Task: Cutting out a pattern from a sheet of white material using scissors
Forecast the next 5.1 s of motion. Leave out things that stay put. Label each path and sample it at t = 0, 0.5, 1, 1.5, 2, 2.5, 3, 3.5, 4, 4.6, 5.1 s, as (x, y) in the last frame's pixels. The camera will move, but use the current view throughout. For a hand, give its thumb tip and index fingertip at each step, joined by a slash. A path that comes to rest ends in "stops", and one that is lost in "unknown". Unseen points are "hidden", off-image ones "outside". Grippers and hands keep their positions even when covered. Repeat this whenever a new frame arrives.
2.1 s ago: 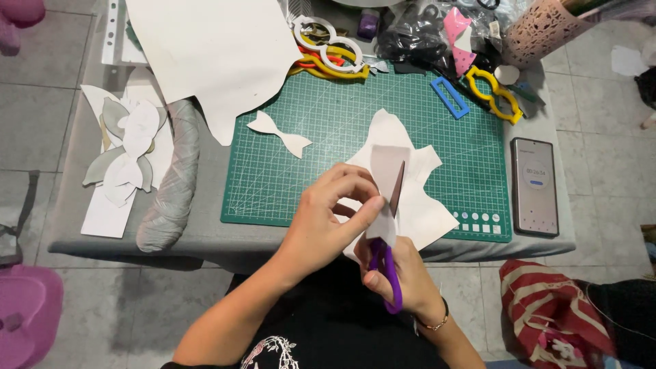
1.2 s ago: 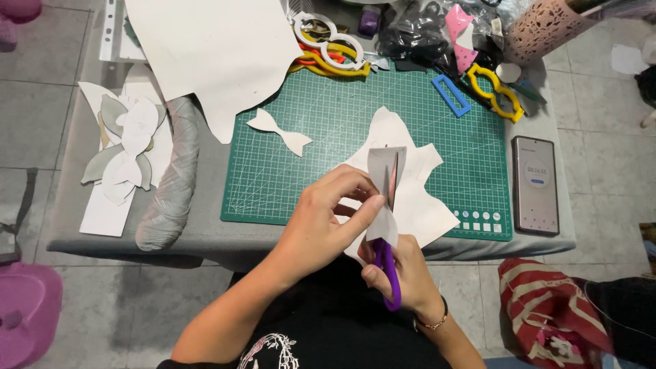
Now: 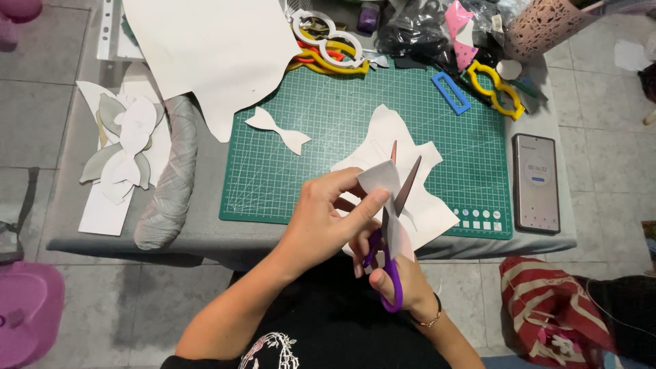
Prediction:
purple-handled scissors: (388, 232) (387, 236) (389, 228) (390, 230) (395, 233) (394, 230) (395, 228) (402, 225) (405, 226) stops
white bow-shaped cutout: (387, 205) (382, 205) (383, 212) (380, 213) (379, 220) (372, 216) (368, 181) (367, 184) (367, 187) stops
left hand: (384, 193)/(376, 205) (378, 188)/(374, 200) (384, 193)/(370, 212) (383, 190)/(362, 212) (389, 199)/(378, 218) (383, 196)/(375, 211) (373, 178)/(371, 186) (371, 179)/(369, 184) (369, 182)/(370, 187) (368, 186)/(370, 191) (374, 185)/(373, 193)
right hand: (375, 279)/(366, 257) (366, 271)/(372, 264) (375, 271)/(370, 270) (372, 268)/(372, 265) (379, 269)/(379, 266) (371, 260)/(389, 266) (371, 255)/(382, 262) (388, 270)/(396, 255) (391, 277)/(404, 259) (388, 282)/(416, 267) (386, 279)/(411, 267)

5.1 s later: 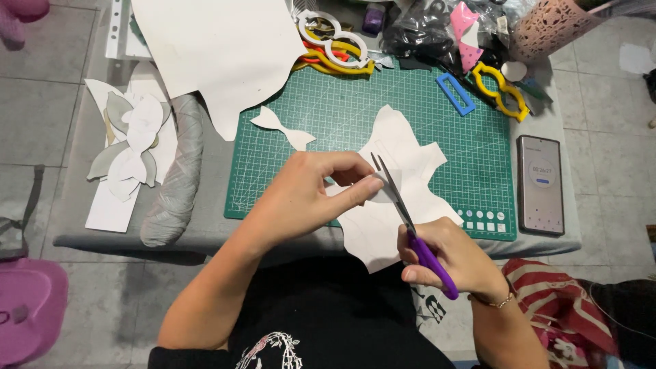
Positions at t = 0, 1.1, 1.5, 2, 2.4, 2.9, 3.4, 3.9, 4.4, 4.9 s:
purple-handled scissors: (410, 228) (391, 223) (388, 223) (414, 209) (484, 189) (436, 172) (545, 316) (456, 275) (434, 290) (436, 303)
white bow-shaped cutout: (369, 190) (377, 195) (375, 194) (338, 182) (269, 180) (298, 119) (295, 125) stops
white sheet with traced patterns: (398, 191) (398, 191) (398, 191) (398, 191) (398, 191) (398, 191) (398, 191) (433, 191) (427, 197) (427, 193)
left hand: (377, 182)/(376, 190) (383, 190)/(384, 198) (381, 187)/(382, 193) (339, 179)/(343, 182) (273, 174)/(272, 166) (303, 124)/(296, 99) (358, 279)/(362, 275) (381, 251)/(396, 252) (374, 242)/(364, 218) (379, 225)/(368, 201)
right hand: (388, 276)/(413, 265) (368, 254)/(380, 262) (358, 251)/(370, 258) (389, 234)/(391, 245) (424, 201)/(455, 209) (419, 201)/(432, 197) (506, 333)/(519, 324) (429, 296)/(434, 289) (435, 329)/(425, 318) (450, 339)/(436, 338)

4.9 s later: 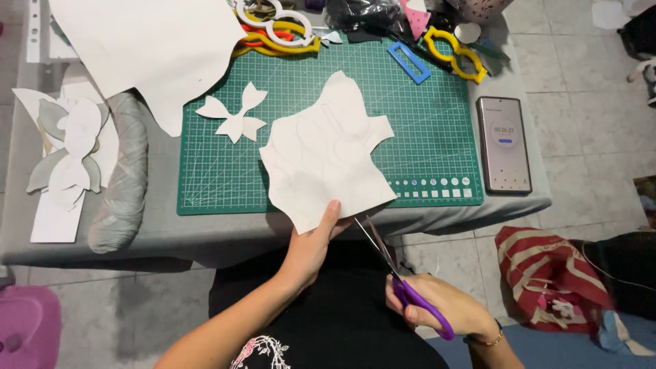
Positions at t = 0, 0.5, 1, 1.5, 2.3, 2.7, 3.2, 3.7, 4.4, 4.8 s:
purple-handled scissors: (396, 276) (371, 249) (366, 250) (363, 248) (366, 244) (361, 241) (360, 240) (359, 243) (363, 234) (368, 227)
white sheet with traced patterns: (326, 156) (330, 161) (327, 159) (316, 160) (311, 170) (308, 177) (306, 181) (300, 180) (281, 182) (287, 195)
left hand: (335, 204)/(327, 183) (340, 214)/(341, 199) (342, 217)/(338, 199) (343, 225)/(339, 207) (339, 240)/(335, 217) (339, 248)/(335, 225) (341, 257)/(344, 242) (343, 263)/(348, 276) (342, 272)/(349, 277) (337, 278)/(334, 285)
right hand: (407, 310)/(402, 312) (368, 277)/(366, 282) (354, 275)/(364, 281) (349, 272)/(360, 279) (356, 272)/(369, 280) (355, 269)/(365, 279) (349, 263)/(356, 277) (341, 256)/(346, 278) (349, 252)/(350, 269) (356, 249)/(369, 264)

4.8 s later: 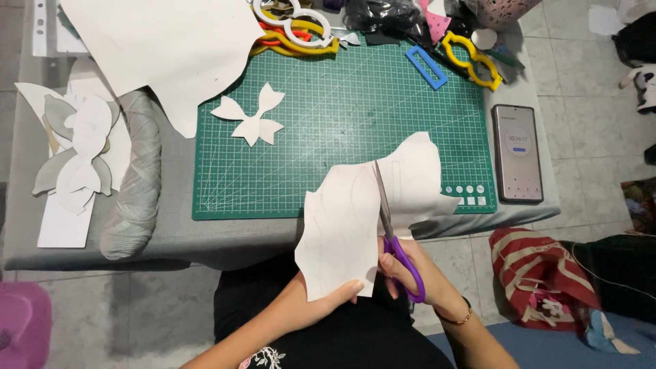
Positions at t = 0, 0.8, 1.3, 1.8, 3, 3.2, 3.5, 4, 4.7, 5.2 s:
purple-handled scissors: (391, 234) (406, 185) (404, 145) (403, 133) (374, 196) (374, 196) (374, 197) (377, 199) (379, 195) (376, 193)
white sheet with traced patterns: (359, 217) (344, 192) (345, 149) (337, 157) (325, 110) (325, 113) (325, 114) (325, 116) (328, 107) (320, 116)
white sheet offcut: hidden (431, 142) (422, 110) (411, 116) stops
left hand: (358, 285)/(354, 291) (350, 252)/(342, 258) (362, 210)/(349, 222) (366, 197)/(355, 210) (354, 150)/(349, 127) (354, 151)/(350, 142) (355, 151)/(348, 127) (356, 151)/(350, 124) (356, 149)/(339, 119) (359, 157)/(342, 144)
right hand: (380, 257)/(390, 271) (397, 211)/(393, 224) (387, 158)/(388, 183) (375, 155)/(379, 152) (362, 228)/(360, 226) (361, 228)/(360, 228) (360, 227)/(363, 230) (357, 230)/(368, 229) (363, 228)/(367, 227) (363, 227)/(357, 226)

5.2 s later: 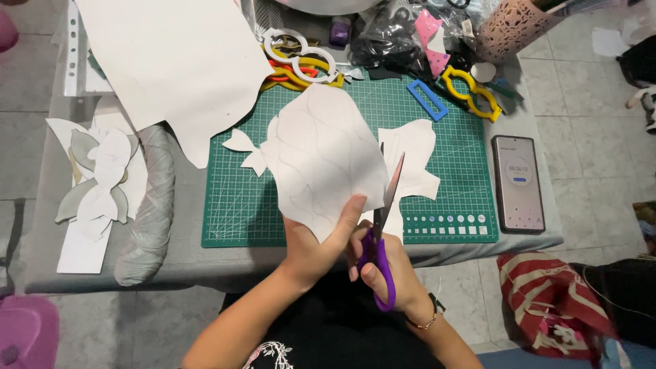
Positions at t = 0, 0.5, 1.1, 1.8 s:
left hand: (361, 199)/(345, 185) (365, 205)/(352, 245) (360, 206)/(354, 226) (361, 209)/(351, 228)

